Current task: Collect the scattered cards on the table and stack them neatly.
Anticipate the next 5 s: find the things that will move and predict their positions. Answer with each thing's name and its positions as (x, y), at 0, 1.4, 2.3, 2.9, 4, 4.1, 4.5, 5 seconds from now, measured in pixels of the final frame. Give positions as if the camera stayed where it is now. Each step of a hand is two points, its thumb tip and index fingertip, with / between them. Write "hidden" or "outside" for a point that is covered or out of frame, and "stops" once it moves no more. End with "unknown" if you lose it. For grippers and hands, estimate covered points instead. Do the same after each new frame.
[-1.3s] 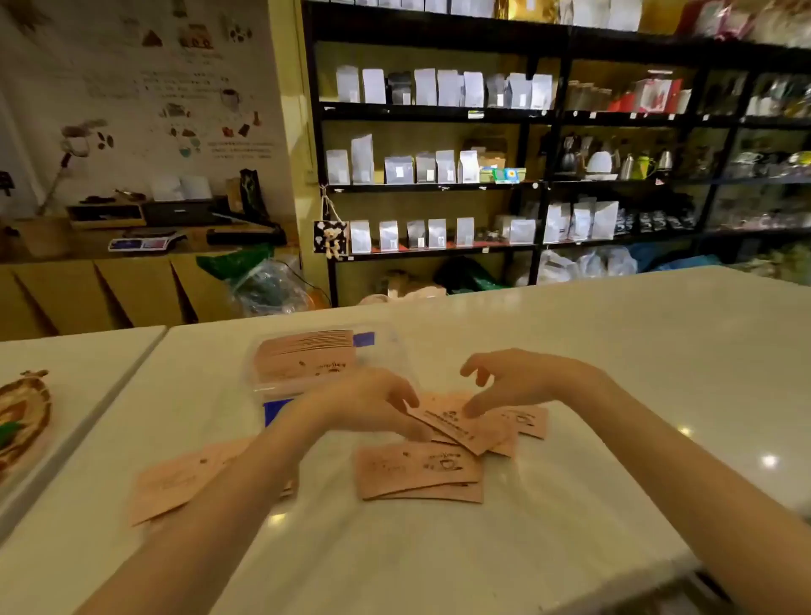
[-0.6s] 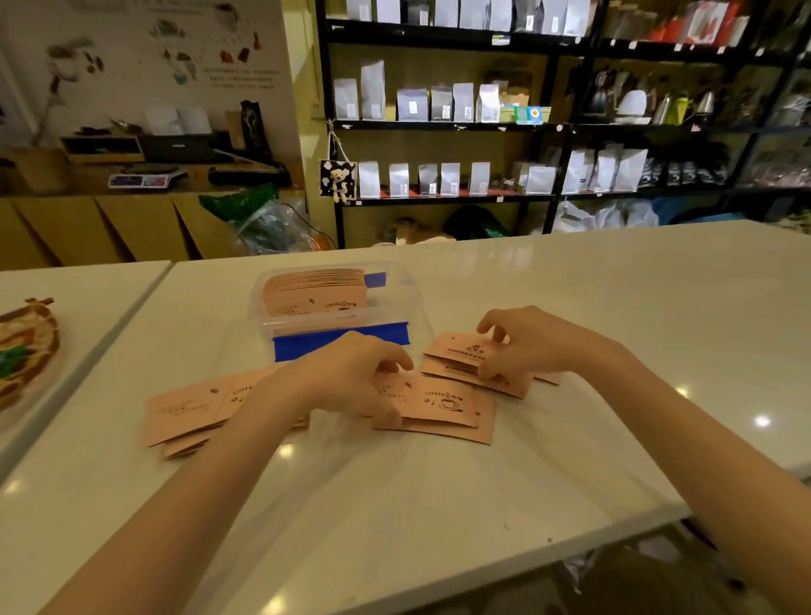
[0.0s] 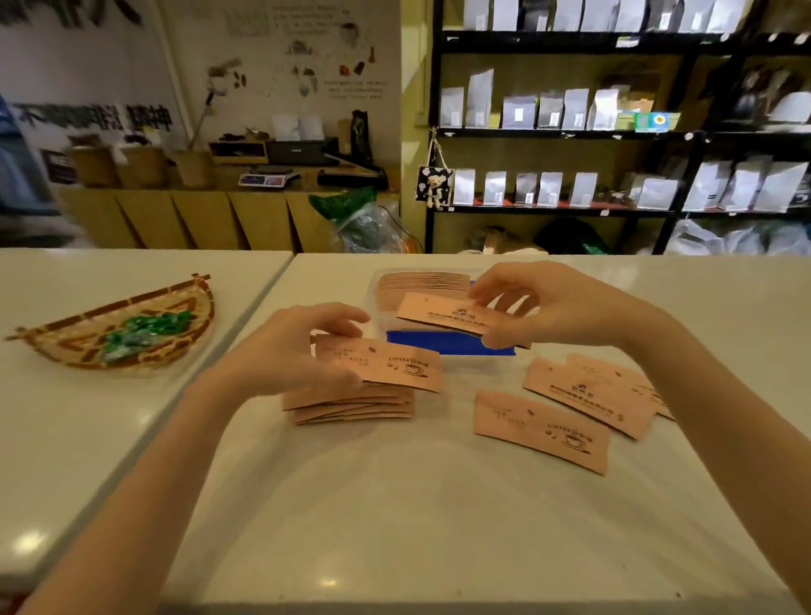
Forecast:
brown card with logo and text: (459, 317) (355, 373) (355, 373) hidden hidden hidden hidden hidden
brown card with coffee cup print: (541, 430) (540, 429) (533, 421) (368, 366) hidden hidden hidden hidden
brown card with logo and text: (589, 397) (588, 395) (585, 370) (425, 344) (366, 372) stops
brown card with coffee cup print: (623, 382) (623, 382) (623, 382) (623, 382) (623, 382) (623, 382) (623, 382) (644, 389)
left hand: (370, 377)/(380, 318) (542, 431)/(548, 356) (530, 437)/(523, 377) (359, 382)/(352, 333) (433, 369)/(421, 294) (505, 371)/(504, 290) (637, 407)/(630, 342) (627, 399)/(605, 355)
right hand: (473, 336)/(458, 297) (568, 387)/(566, 351) (594, 391)/(598, 355) (432, 370)/(440, 316) (499, 352)/(498, 315) (546, 348)/(551, 311) (662, 396)/(669, 354) (652, 409)/(661, 381)

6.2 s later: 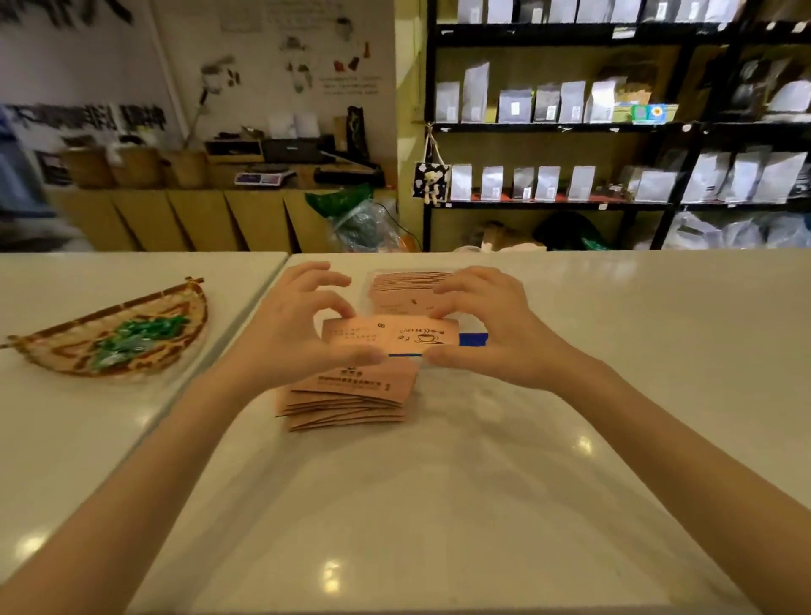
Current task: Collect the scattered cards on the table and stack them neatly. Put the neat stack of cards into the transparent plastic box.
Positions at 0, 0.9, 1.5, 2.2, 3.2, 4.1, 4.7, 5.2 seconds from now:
stack of brown paper cards: (348, 397) (348, 397) (354, 392) (358, 402) (450, 394) (448, 392) (447, 390) (446, 267)
brown card with coffee cup print: (390, 335) (345, 376) hidden hidden hidden hidden hidden hidden
left hand: (385, 357)/(365, 316) (302, 354)/(290, 370) (326, 375)/(289, 379) (325, 404)/(316, 390) (435, 422)/(416, 355) (425, 406)/(411, 355) (419, 400)/(423, 367) (405, 280)/(402, 243)
right hand: (419, 352)/(418, 313) (401, 340)/(409, 351) (401, 355)/(403, 388) (388, 398)/(389, 393) (472, 430)/(477, 360) (468, 421)/(474, 355) (475, 408)/(468, 342) (483, 284)/(479, 246)

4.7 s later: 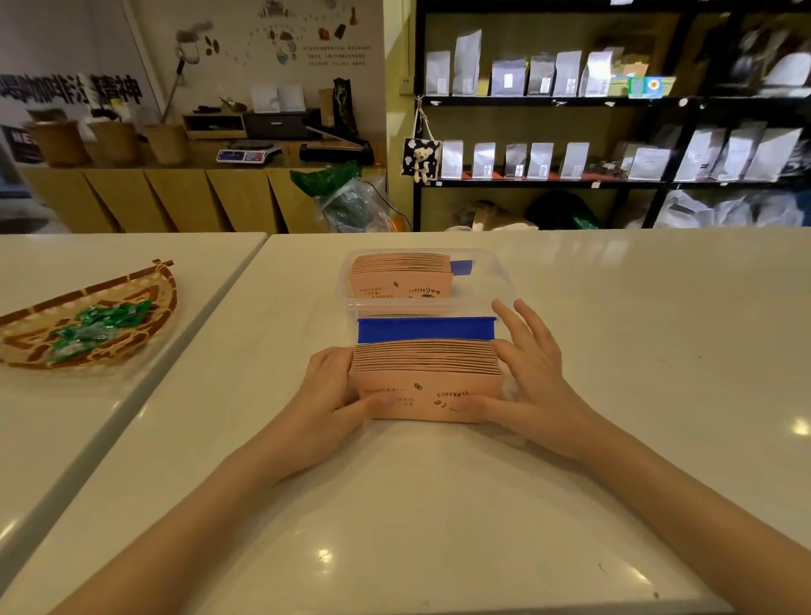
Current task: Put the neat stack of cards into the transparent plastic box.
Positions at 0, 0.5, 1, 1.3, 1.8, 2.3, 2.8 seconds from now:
stack of brown paper cards: (426, 379) (424, 249) (408, 278) (404, 296) stops
left hand: (397, 389)/(400, 355) (382, 261)/(378, 221) (374, 290)/(371, 264) (373, 305)/(372, 281) (368, 300)/(360, 279) (373, 293)/(370, 266) (363, 297)/(365, 270)
right hand: (456, 397)/(450, 327) (464, 264)/(462, 224) (439, 287)/(434, 266) (433, 303)/(431, 281) (428, 296)/(420, 269) (429, 288)/(421, 261) (430, 294)/(425, 260)

